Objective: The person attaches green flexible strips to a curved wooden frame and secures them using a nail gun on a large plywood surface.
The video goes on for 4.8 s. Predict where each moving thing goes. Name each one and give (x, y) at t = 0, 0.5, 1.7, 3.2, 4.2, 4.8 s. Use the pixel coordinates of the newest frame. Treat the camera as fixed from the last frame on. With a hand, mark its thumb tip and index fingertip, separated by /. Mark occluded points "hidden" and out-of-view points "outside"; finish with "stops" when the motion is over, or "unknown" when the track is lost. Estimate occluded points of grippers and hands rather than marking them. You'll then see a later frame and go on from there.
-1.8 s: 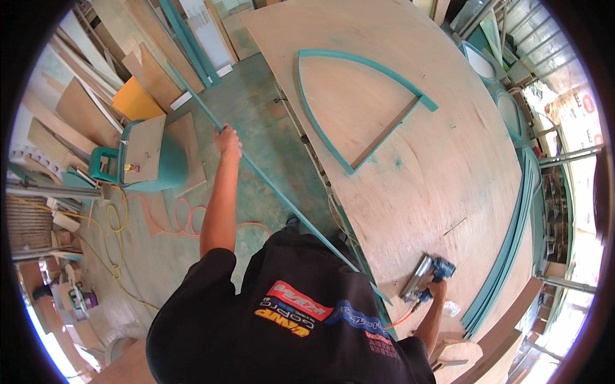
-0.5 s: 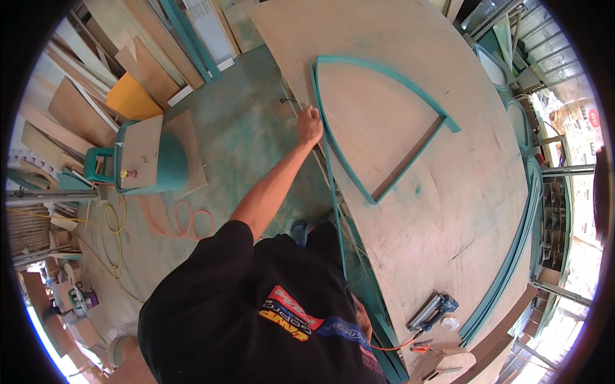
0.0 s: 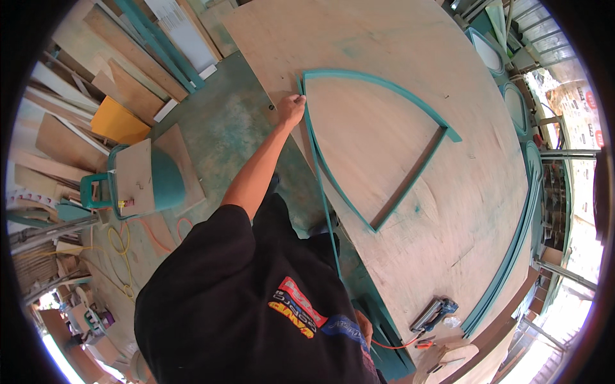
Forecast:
long green flexible strip: (322, 197) (318, 180) (313, 179) (313, 181) (311, 197) (400, 264)
left hand: (304, 94)/(300, 105) (316, 108)/(308, 114) (315, 93)/(305, 100) (312, 93)/(302, 95) (299, 75)/(303, 87) (309, 121)/(303, 136)
right hand: (346, 312)/(347, 308) (323, 242)/(343, 236) (322, 230)/(333, 230) (323, 229)/(332, 230) (311, 231)/(310, 241) (384, 271)/(367, 274)

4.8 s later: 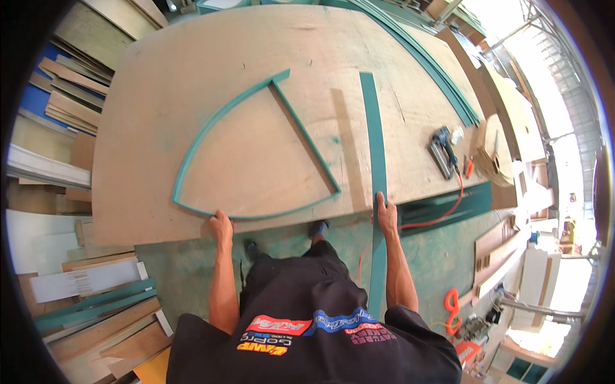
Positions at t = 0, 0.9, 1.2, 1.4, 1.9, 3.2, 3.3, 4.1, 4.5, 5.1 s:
long green flexible strip: (379, 178) (392, 99) (360, 118) stops
curved green wooden frame: (258, 154) (245, 157) (253, 163) stops
white plastic glue bag: (457, 134) (457, 134) (457, 134) (457, 134) (457, 134) (281, 206) (274, 208) (200, 232) (196, 228) (193, 228)
left hand: (217, 209)/(228, 219) (196, 219)/(203, 230) (195, 215)/(205, 225) (196, 212)/(205, 221) (262, 265)/(274, 273) (268, 308)/(270, 309) (270, 309)/(272, 310) (229, 306)/(230, 308) (186, 300)/(191, 302) (177, 283)/(179, 283)
right hand: (380, 194)/(377, 208) (380, 137)/(383, 130) (421, 183)/(419, 180) (440, 197)/(439, 195) (454, 138)/(459, 147) (282, 202)/(278, 199) (275, 204)/(272, 202) (194, 223)/(202, 225) (192, 210)/(199, 212) (188, 206)/(197, 210)

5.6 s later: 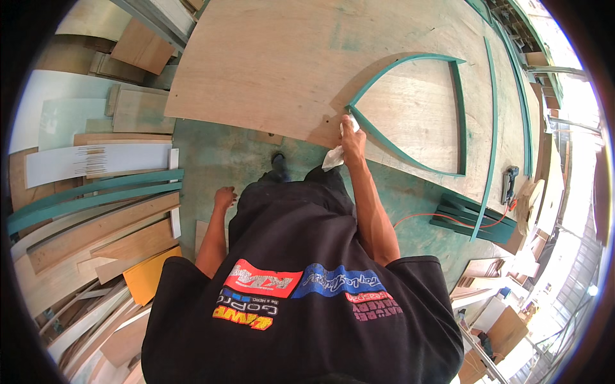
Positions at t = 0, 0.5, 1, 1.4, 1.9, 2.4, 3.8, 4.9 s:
white plastic glue bag: (341, 144) (351, 153) (363, 164) (371, 169) (392, 178) (407, 183) (444, 194) (463, 216)
left hand: (233, 187)/(234, 190) (234, 186)/(233, 187) (234, 174)/(235, 176) (234, 179)/(233, 180) (242, 168)/(241, 172) (251, 162)/(250, 166) (304, 153)/(297, 159) (297, 177)/(294, 180)
right hand: (346, 115)/(342, 123) (363, 129)/(358, 135) (388, 146)/(373, 145) (399, 156)/(387, 161) (414, 165)/(405, 172) (426, 173)/(419, 181) (454, 181)/(448, 187) (466, 213)/(467, 207)

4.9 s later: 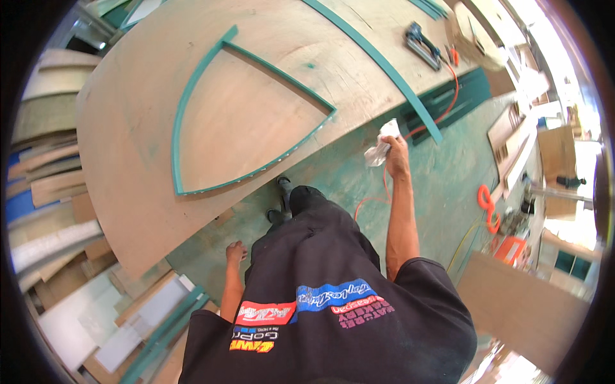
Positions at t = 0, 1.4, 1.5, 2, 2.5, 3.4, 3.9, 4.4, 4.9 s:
long green flexible strip: (378, 60) (338, 29) (328, 47) (304, 192) (300, 173) (296, 173) (291, 171) (304, 173) (331, 197)
curved green wooden frame: (245, 115) (245, 115) (245, 115) (245, 115) (245, 115) (245, 115) (245, 115) (243, 120) (234, 123)
white plastic glue bag: (382, 142) (318, 33) stops
left hand: (239, 241)/(242, 243) (284, 195)/(286, 201) (277, 186)/(280, 189) (194, 255)/(194, 247) (213, 190)/(203, 200) (194, 181)/(202, 182) (196, 175)/(204, 180) (197, 176)/(202, 183) (186, 206)/(190, 211)
right hand: (385, 134)/(382, 127) (381, 84)/(387, 80) (381, 98)/(387, 93) (394, 140)/(397, 133) (407, 145)/(404, 139) (412, 167)/(407, 158) (413, 171)/(408, 161) (413, 178)/(411, 166) (413, 70)/(416, 66)

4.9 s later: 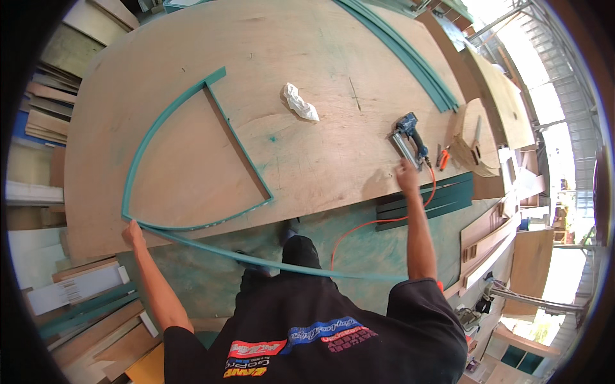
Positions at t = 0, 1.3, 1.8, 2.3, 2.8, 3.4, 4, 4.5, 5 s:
long green flexible strip: (264, 262) (244, 244) (226, 249) (216, 247) (193, 251) (180, 247) (191, 251) (213, 250) (226, 245)
curved green wooden frame: (194, 163) (182, 179) (176, 181) (178, 176) (174, 173) (171, 177) (171, 176) (176, 173) (176, 174)
blue pneumatic nail gun: (409, 140) (487, 316) (340, 321) (259, 291) (225, 313) (228, 322) (223, 318) (246, 295) (257, 261)
left hand: (134, 219)/(137, 224) (140, 207)/(148, 218) (139, 209)/(148, 219) (137, 208)/(146, 221) (142, 213)/(135, 211) (144, 220)/(139, 218) (143, 219)/(134, 212) (143, 217)/(138, 210) (143, 214)/(138, 206)
right hand: (392, 166)/(397, 161) (444, 277)/(457, 275) (324, 321)/(325, 324) (263, 295)/(266, 296) (231, 319)/(233, 321) (233, 330)/(236, 332) (228, 325)/(234, 326) (274, 282)/(278, 274) (289, 246)/(284, 245)

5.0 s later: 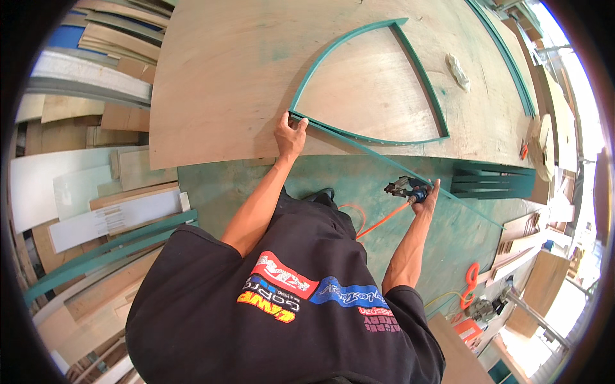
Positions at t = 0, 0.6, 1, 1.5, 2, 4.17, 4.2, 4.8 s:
blue pneumatic nail gun: (407, 190) (407, 196) (406, 195) (410, 193) (409, 190) (315, 155) stops
left hand: (306, 118)/(292, 110) (305, 114)/(295, 110) (299, 110)/(296, 111) (297, 109)/(293, 110) (296, 109)/(292, 110) (306, 109)/(298, 105) stops
right hand: (441, 180)/(427, 181) (437, 184)/(424, 186) (439, 184)/(426, 184) (440, 179)/(427, 180) (438, 177)/(426, 177) (314, 166)/(309, 146) stops

